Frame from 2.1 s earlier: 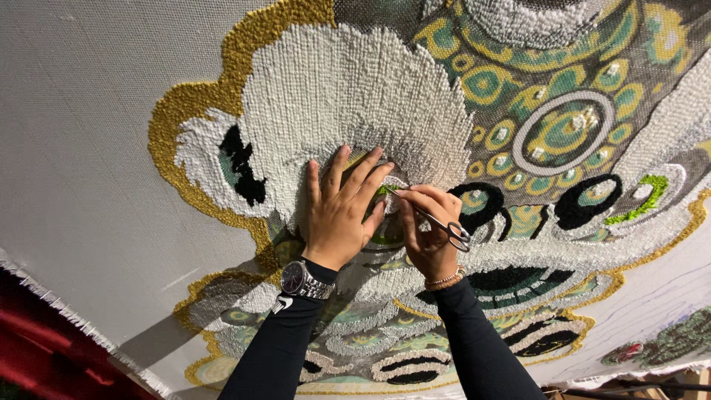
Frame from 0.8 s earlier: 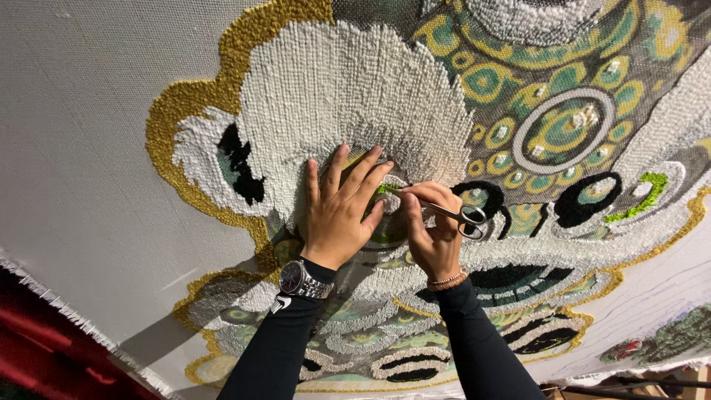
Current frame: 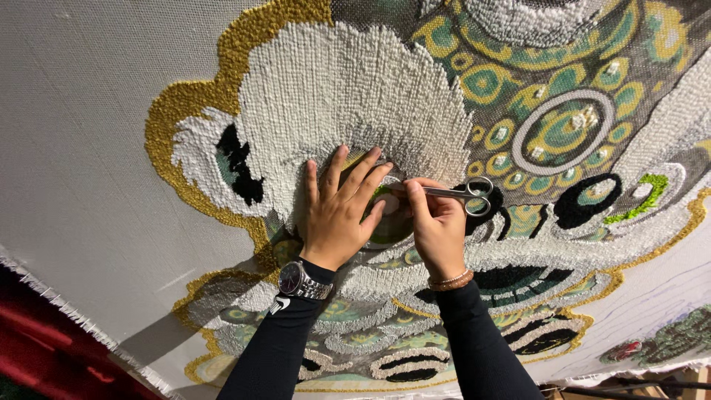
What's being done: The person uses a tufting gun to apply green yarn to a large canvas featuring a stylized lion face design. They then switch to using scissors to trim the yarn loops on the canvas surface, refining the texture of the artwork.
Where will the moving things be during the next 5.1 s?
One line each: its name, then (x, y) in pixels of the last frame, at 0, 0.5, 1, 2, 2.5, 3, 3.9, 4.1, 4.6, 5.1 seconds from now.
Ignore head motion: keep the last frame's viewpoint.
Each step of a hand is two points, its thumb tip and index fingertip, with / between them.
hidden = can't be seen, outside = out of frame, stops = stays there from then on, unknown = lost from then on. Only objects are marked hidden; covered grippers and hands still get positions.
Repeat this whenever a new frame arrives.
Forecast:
small silver scissors: (442, 192) (442, 192) (438, 190) (437, 192) (435, 192) (439, 196) (444, 200) (446, 203) (436, 218) (441, 216)
left hand: (384, 204)/(388, 167) (374, 194)/(388, 166) (369, 190)/(386, 166) (369, 189)/(384, 168) (368, 189)/(381, 170) (373, 191)/(369, 184) (380, 201)/(365, 197) (372, 195)/(366, 193) (368, 196)/(364, 188) (375, 205)/(372, 197)
right hand: (414, 187)/(406, 184) (416, 186)/(407, 181) (413, 186)/(404, 184) (414, 187)/(404, 183) (414, 189)/(404, 186) (415, 190)/(406, 186) (421, 195)/(412, 193) (423, 196)/(414, 194) (404, 206)/(401, 199) (409, 204)/(407, 196)

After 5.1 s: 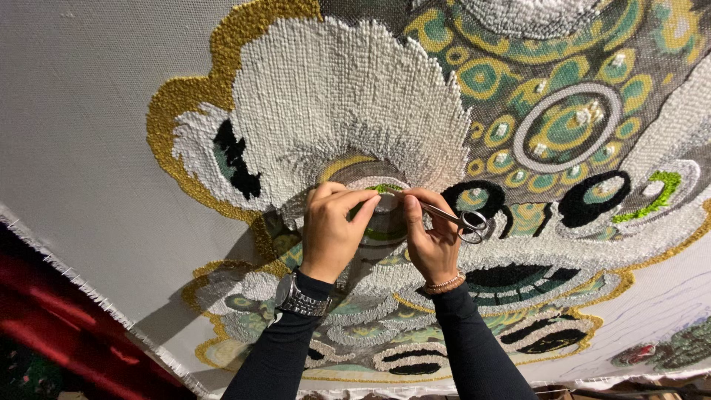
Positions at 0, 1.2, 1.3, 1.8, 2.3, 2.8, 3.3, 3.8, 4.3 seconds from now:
small silver scissors: (442, 213) (431, 215) (426, 215) (441, 212) (437, 212) (436, 212) (433, 211) (430, 211) (446, 210)
left hand: (375, 200)/(373, 193) (368, 196)/(366, 183) (370, 195)/(367, 181) (375, 195)/(365, 187) stops
right hand: (410, 201)/(408, 193) (399, 199)/(401, 191) (395, 198)/(398, 189) (409, 199)/(408, 192) (402, 196)/(403, 189) (402, 197)/(403, 190) (402, 197)/(403, 190) (396, 196)/(398, 188) (412, 197)/(411, 189)

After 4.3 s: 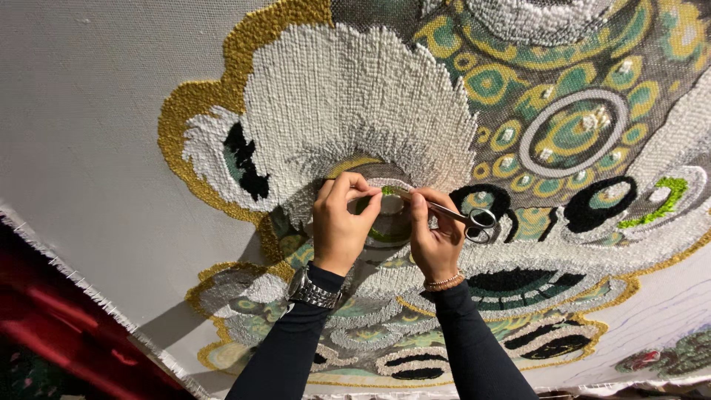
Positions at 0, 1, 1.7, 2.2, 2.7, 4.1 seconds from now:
small silver scissors: (450, 212) (442, 217) (437, 213) (431, 214) (424, 215) (437, 218)
right hand: (416, 199)/(416, 192) (407, 197)/(407, 191) (401, 196)/(403, 189) (400, 197)/(402, 190) (396, 197)/(398, 187) (403, 197)/(405, 192)

